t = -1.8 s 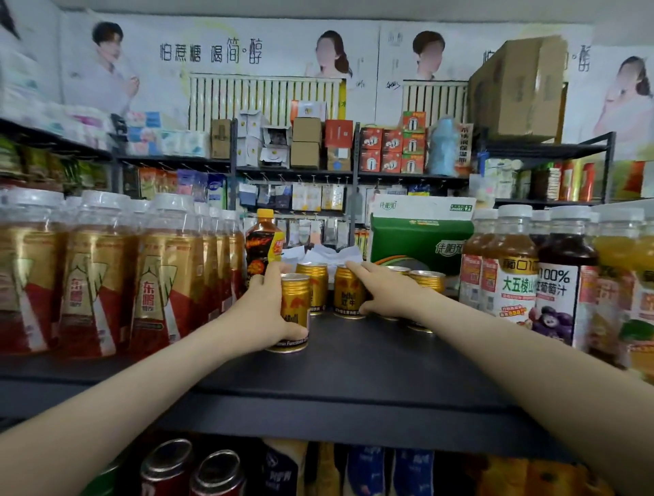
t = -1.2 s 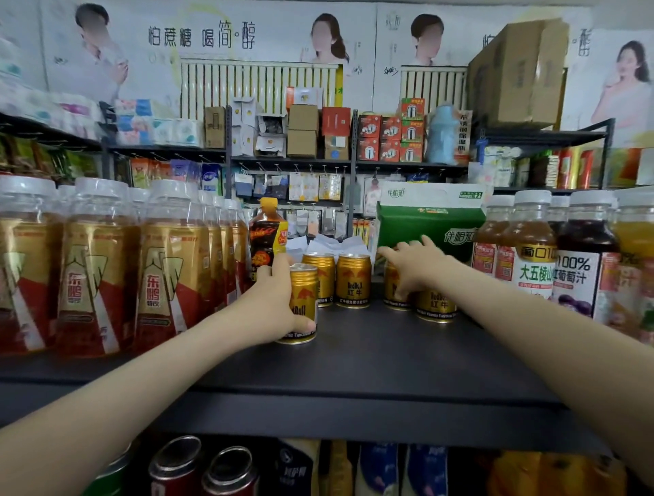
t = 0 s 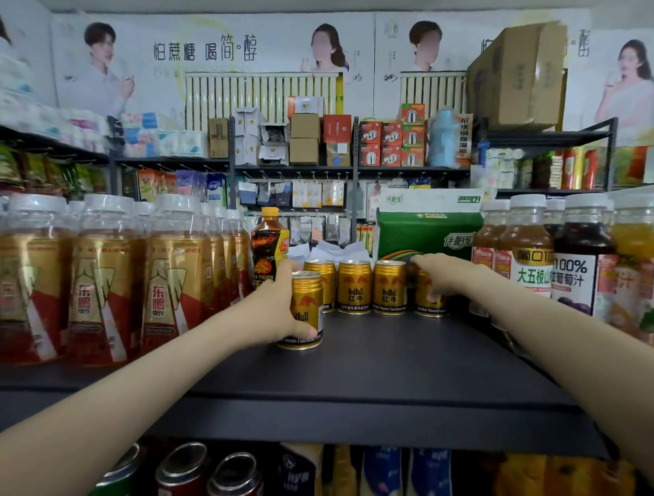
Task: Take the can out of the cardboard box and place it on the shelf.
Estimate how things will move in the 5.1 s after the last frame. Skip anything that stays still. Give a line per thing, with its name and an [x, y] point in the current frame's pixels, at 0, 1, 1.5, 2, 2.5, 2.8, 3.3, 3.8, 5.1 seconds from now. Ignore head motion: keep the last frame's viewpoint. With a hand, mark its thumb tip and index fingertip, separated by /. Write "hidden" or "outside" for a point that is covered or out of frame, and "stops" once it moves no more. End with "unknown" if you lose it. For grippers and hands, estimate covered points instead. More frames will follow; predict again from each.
gold Red Bull can: [301, 310] [419, 298] [436, 295] [435, 297] [440, 291] stops
gold Red Bull can: [430, 290] hidden hidden [414, 290] [414, 290] hidden hidden hidden hidden
left hand: [320, 332]/[303, 262] [340, 334]/[333, 280] [271, 306]/[280, 268] [210, 314]/[210, 284] [206, 356]/[207, 323] outside unknown
right hand: [432, 299]/[412, 260] [407, 306]/[412, 267] [434, 303]/[420, 256] [428, 315]/[419, 260] [311, 329]/[305, 281] outside unknown

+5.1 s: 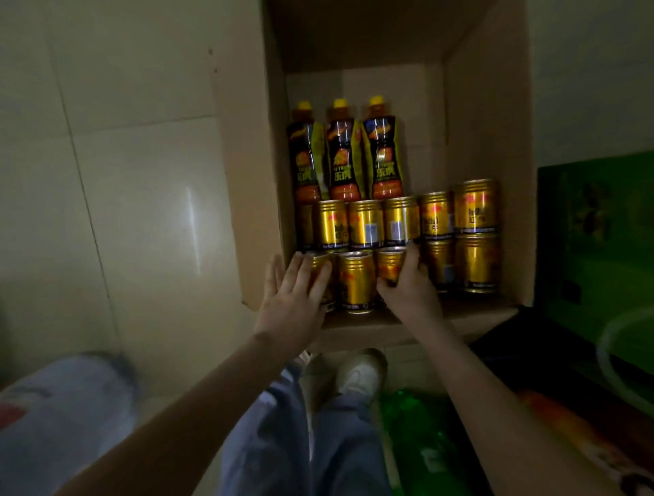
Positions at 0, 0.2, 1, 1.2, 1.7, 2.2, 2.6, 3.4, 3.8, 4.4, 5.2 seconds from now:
gold Red Bull can: [319, 281] [321, 278] [251, 290] [276, 293] hidden hidden hidden hidden hidden hidden hidden
gold Red Bull can: [392, 270] [396, 272] [356, 278] [400, 294] hidden hidden hidden hidden hidden hidden hidden
left hand: [326, 305]/[326, 257] [351, 304]/[338, 252] [275, 309]/[244, 249] [305, 322]/[271, 242] unknown
right hand: [378, 278]/[411, 239] [380, 275]/[413, 230] [338, 283]/[370, 243] [381, 291]/[432, 239] unknown

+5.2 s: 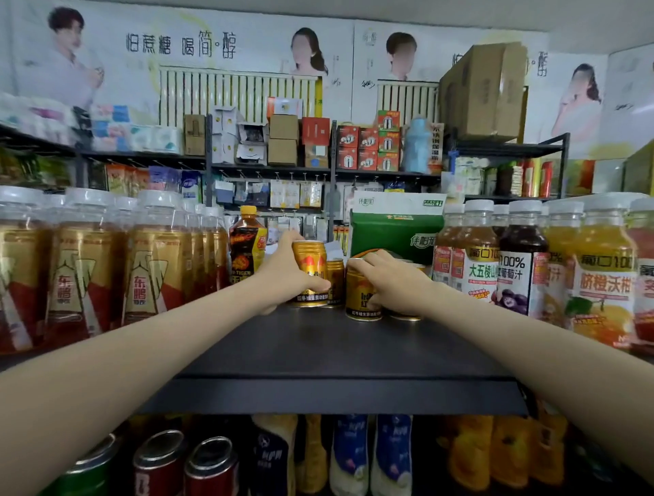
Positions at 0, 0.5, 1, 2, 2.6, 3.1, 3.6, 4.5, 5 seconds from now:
gold Red Bull can: [310, 274] [330, 290] [326, 289] stops
left hand: [331, 284]/[308, 237] [350, 304]/[324, 265] [344, 305]/[337, 258] outside/[190, 486] unknown
right hand: [367, 300]/[347, 255] [366, 301]/[348, 253] [365, 300]/[350, 252] outside/[209, 474] unknown

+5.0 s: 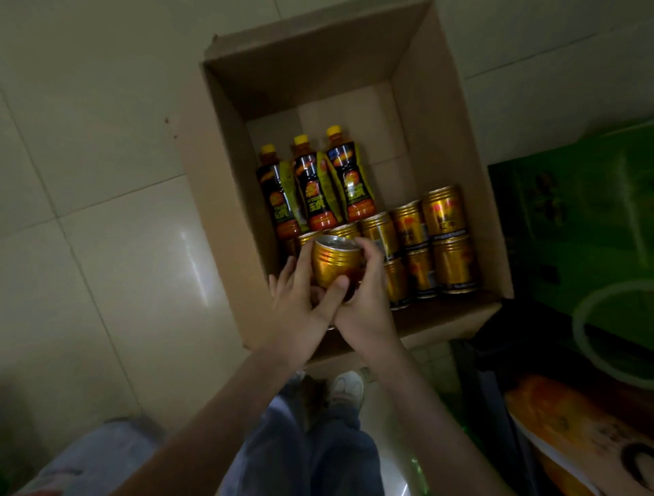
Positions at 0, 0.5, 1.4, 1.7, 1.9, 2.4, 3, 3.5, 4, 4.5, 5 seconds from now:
gold Red Bull can: [337, 266] [343, 251] hidden hidden hidden hidden hidden hidden hidden hidden hidden
left hand: [350, 274]/[318, 233] [359, 247]/[334, 221] unknown
right hand: [309, 290]/[350, 234] [419, 230]/[464, 193] unknown

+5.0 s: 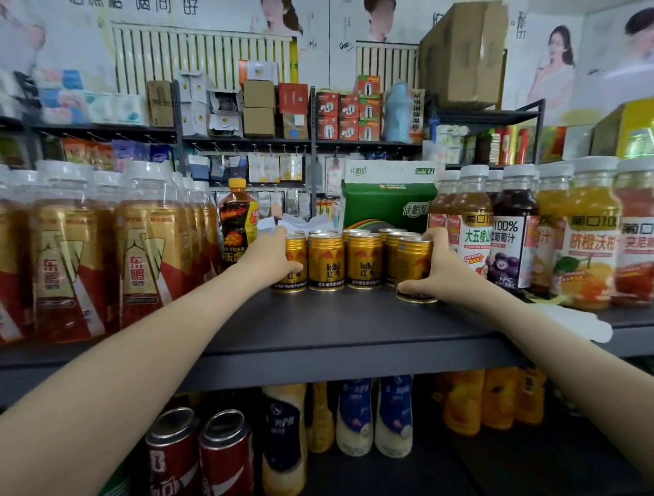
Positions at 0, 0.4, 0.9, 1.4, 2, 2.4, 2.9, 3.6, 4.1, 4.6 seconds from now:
left hand: [304, 262]/[287, 225] [304, 266]/[287, 230] [275, 368]/[263, 317] unknown
right hand: [396, 287]/[417, 240] [399, 288]/[419, 236] [305, 371]/[308, 323] unknown

